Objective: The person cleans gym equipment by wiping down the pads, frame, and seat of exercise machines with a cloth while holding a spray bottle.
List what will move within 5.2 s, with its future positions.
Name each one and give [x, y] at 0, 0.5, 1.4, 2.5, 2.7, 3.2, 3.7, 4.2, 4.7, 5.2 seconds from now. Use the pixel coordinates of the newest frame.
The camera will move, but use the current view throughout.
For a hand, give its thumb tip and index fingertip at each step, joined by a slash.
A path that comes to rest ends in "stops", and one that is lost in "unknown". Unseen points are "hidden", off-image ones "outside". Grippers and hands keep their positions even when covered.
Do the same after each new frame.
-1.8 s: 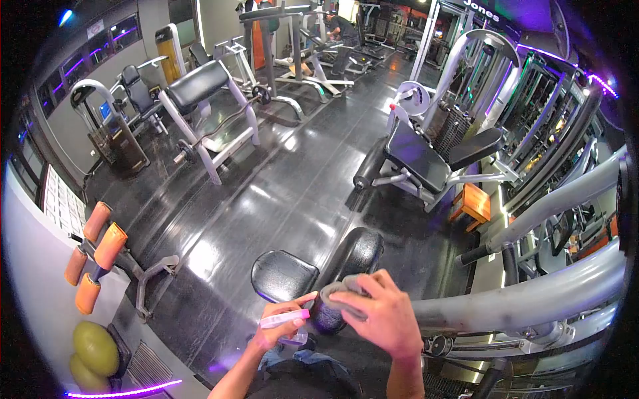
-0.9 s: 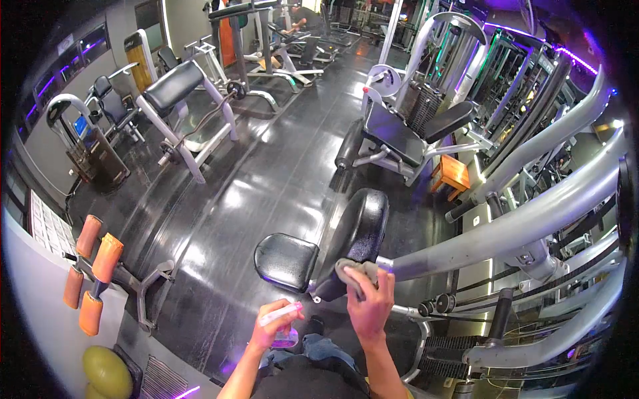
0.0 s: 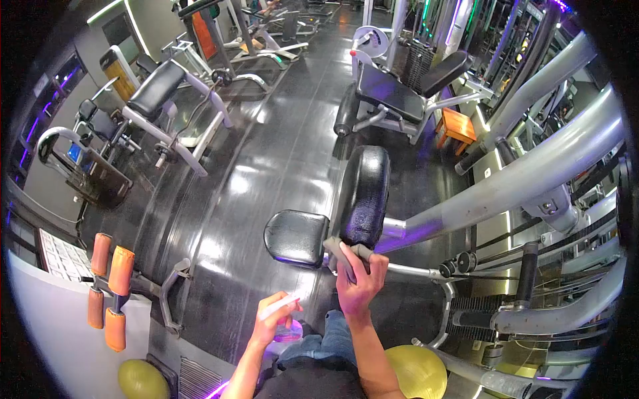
clear spray bottle with pink nozzle: [286, 320] [281, 316] [279, 320] [281, 322] [282, 319] [275, 313] [263, 263] [280, 233] [284, 217] [290, 238]
grey cleaning cloth: [346, 256] [344, 270] [341, 279] [344, 280] [343, 282] [309, 291] [328, 139] [359, 151] [354, 152] [340, 175]
left hand: [292, 302]/[297, 305] [288, 298]/[292, 301] [288, 303]/[289, 305] [285, 305]/[288, 307] [288, 302]/[289, 304] [277, 293]/[279, 296] [267, 247]/[270, 248] [287, 217]/[290, 221] [291, 201]/[294, 208] [291, 221]/[294, 225]
right hand: [341, 260]/[343, 243] [336, 276]/[334, 265] [337, 277]/[339, 270] [340, 278]/[347, 272] [337, 278]/[344, 274] [309, 294]/[312, 287] [338, 139]/[324, 140] [353, 156]/[347, 156] [360, 150]/[352, 156] [344, 172]/[337, 178]

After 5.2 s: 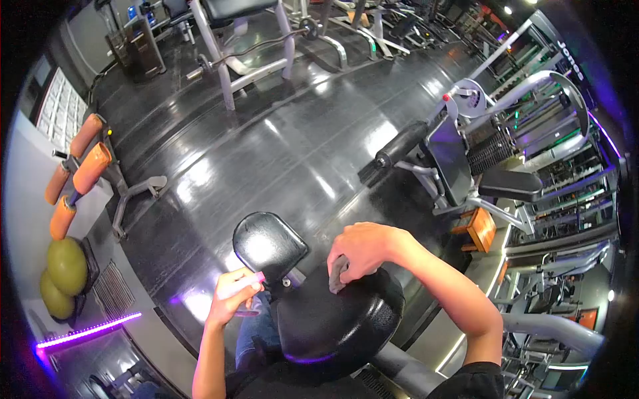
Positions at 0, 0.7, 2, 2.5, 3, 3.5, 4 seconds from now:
clear spray bottle with pink nozzle: [247, 299] [240, 313] [225, 325] [218, 325] [209, 323] [208, 315] [212, 306]
grey cleaning cloth: [340, 272] [319, 292] [316, 298] [309, 307] [291, 334] [287, 309] [303, 295]
left hand: [258, 285]/[259, 284] [247, 298]/[249, 298] [229, 312]/[231, 312] [221, 312]/[224, 314] [209, 311]/[213, 313] [210, 302]/[214, 305] [215, 294]/[218, 296]
right hand: [347, 276]/[336, 271] [324, 298]/[311, 296] [312, 306]/[304, 306] [311, 318]/[303, 317] [292, 345]/[285, 345] [287, 318]/[282, 316] [303, 304]/[297, 307]

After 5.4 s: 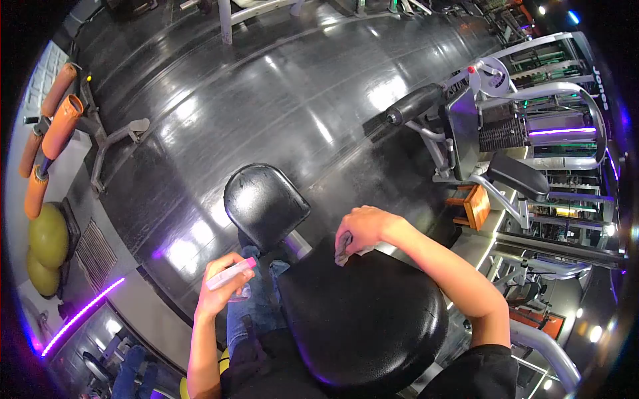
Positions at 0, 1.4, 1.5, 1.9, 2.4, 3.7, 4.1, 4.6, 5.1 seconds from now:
clear spray bottle with pink nozzle: [236, 283] [234, 282] [230, 281] [220, 287] [211, 287] [198, 286] [207, 281] [216, 263] [226, 252]
grey cleaning cloth: [346, 246] [337, 248] [329, 249] [333, 273] [313, 283] [285, 276] [311, 258] [322, 253] [316, 244]
left hand: [250, 270]/[248, 271] [253, 274]/[250, 275] [248, 273]/[245, 274] [232, 278]/[232, 281] [225, 279]/[222, 279] [211, 275]/[209, 277] [219, 270]/[219, 273] [231, 254]/[230, 256] [241, 245]/[240, 246]
right hand: [350, 251]/[339, 243] [340, 253]/[327, 243] [330, 252]/[318, 242] [331, 281]/[323, 275] [311, 293]/[305, 288] [286, 281]/[280, 281] [314, 262]/[304, 254] [326, 257]/[316, 253] [315, 248]/[308, 240]

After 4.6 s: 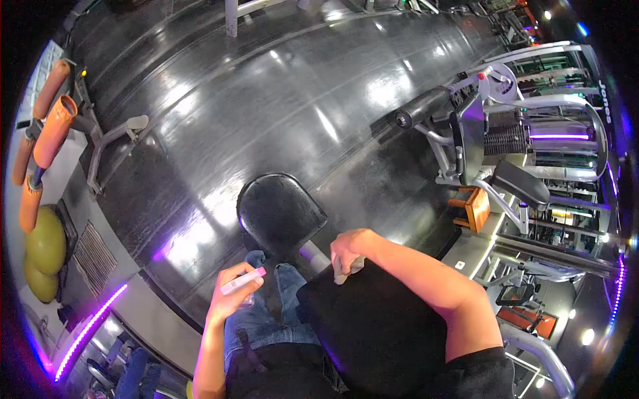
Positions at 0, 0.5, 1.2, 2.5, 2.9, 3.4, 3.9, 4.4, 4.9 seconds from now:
clear spray bottle with pink nozzle: [245, 288] [254, 277] [273, 289] [325, 325] [316, 320] [306, 335] [332, 385] outside outside
grey cleaning cloth: [344, 268] [333, 255] [355, 246] [354, 240] [421, 268] [445, 279] [461, 329] [428, 305] [419, 340]
left hand: [260, 279]/[258, 281] [271, 269]/[268, 270] [294, 278]/[288, 278] [335, 306]/[326, 306] [328, 303]/[322, 302] [330, 326]/[324, 324] [354, 379]/[348, 373] outside/[349, 391] outside/[350, 390]
right hand: [350, 273]/[337, 267] [333, 259]/[325, 251] [360, 246]/[352, 238] [360, 244]/[352, 235] [419, 276]/[409, 265] [442, 283]/[438, 269] [458, 330]/[469, 323] [427, 304]/[437, 293] [408, 339]/[426, 337]

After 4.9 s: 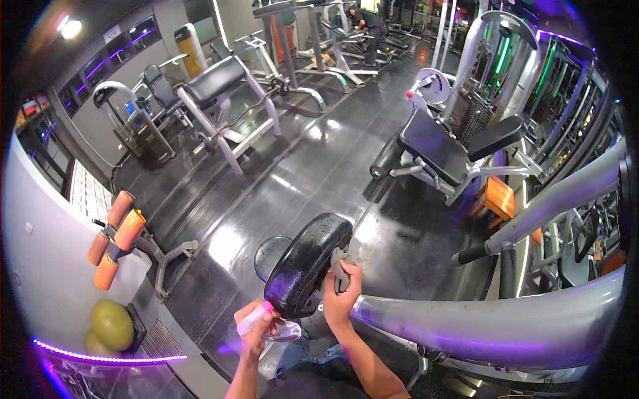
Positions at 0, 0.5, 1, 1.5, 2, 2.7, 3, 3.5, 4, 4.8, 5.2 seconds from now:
clear spray bottle with pink nozzle: [274, 325] [271, 327] [271, 337] [272, 358] [272, 361] [277, 365] stops
grey cleaning cloth: [340, 269] [334, 274] [333, 273] [323, 300] [313, 314] [318, 310] [315, 311] [320, 317] [313, 320] [307, 328] [317, 328]
left hand: [268, 312]/[272, 310] [263, 304]/[270, 309] [269, 314]/[274, 318] [268, 336]/[273, 338] [258, 340]/[263, 340] [266, 343]/[269, 343] [268, 345]/[273, 346] [268, 346]/[274, 347] [261, 345]/[267, 346] [266, 343]/[272, 346] [270, 342]/[274, 346]
right hand: [328, 271]/[339, 260] [324, 272]/[335, 263] [326, 267]/[333, 259] [314, 300]/[320, 290] [300, 314]/[308, 306] [318, 300]/[322, 295] [316, 304]/[321, 294] [322, 300]/[323, 296] [311, 316]/[316, 308] [308, 321]/[312, 315] [322, 310]/[317, 314]

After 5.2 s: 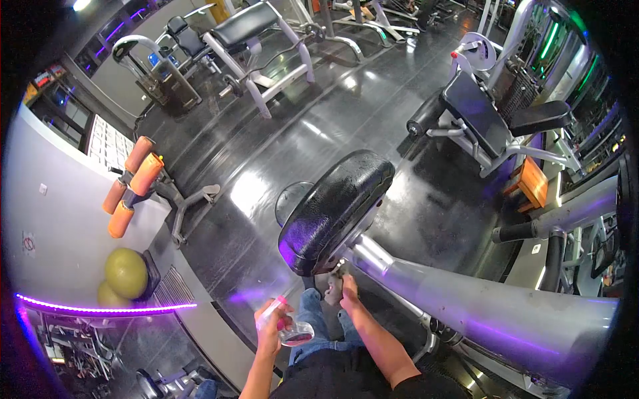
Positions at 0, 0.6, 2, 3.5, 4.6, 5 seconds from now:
clear spray bottle with pink nozzle: [289, 326] [290, 318] [316, 297] [318, 295] stops
grey cleaning cloth: [334, 286] [340, 274] [384, 213] [374, 247] [368, 250] [370, 275]
left hand: [280, 300]/[285, 305] [283, 297]/[287, 299] [341, 296]/[335, 285] [339, 292]/[337, 286] stops
right hand: [342, 268]/[336, 271] [338, 265]/[348, 258] [390, 201]/[392, 199] [373, 238]/[376, 236] [354, 265]/[355, 255] [353, 283]/[355, 276]

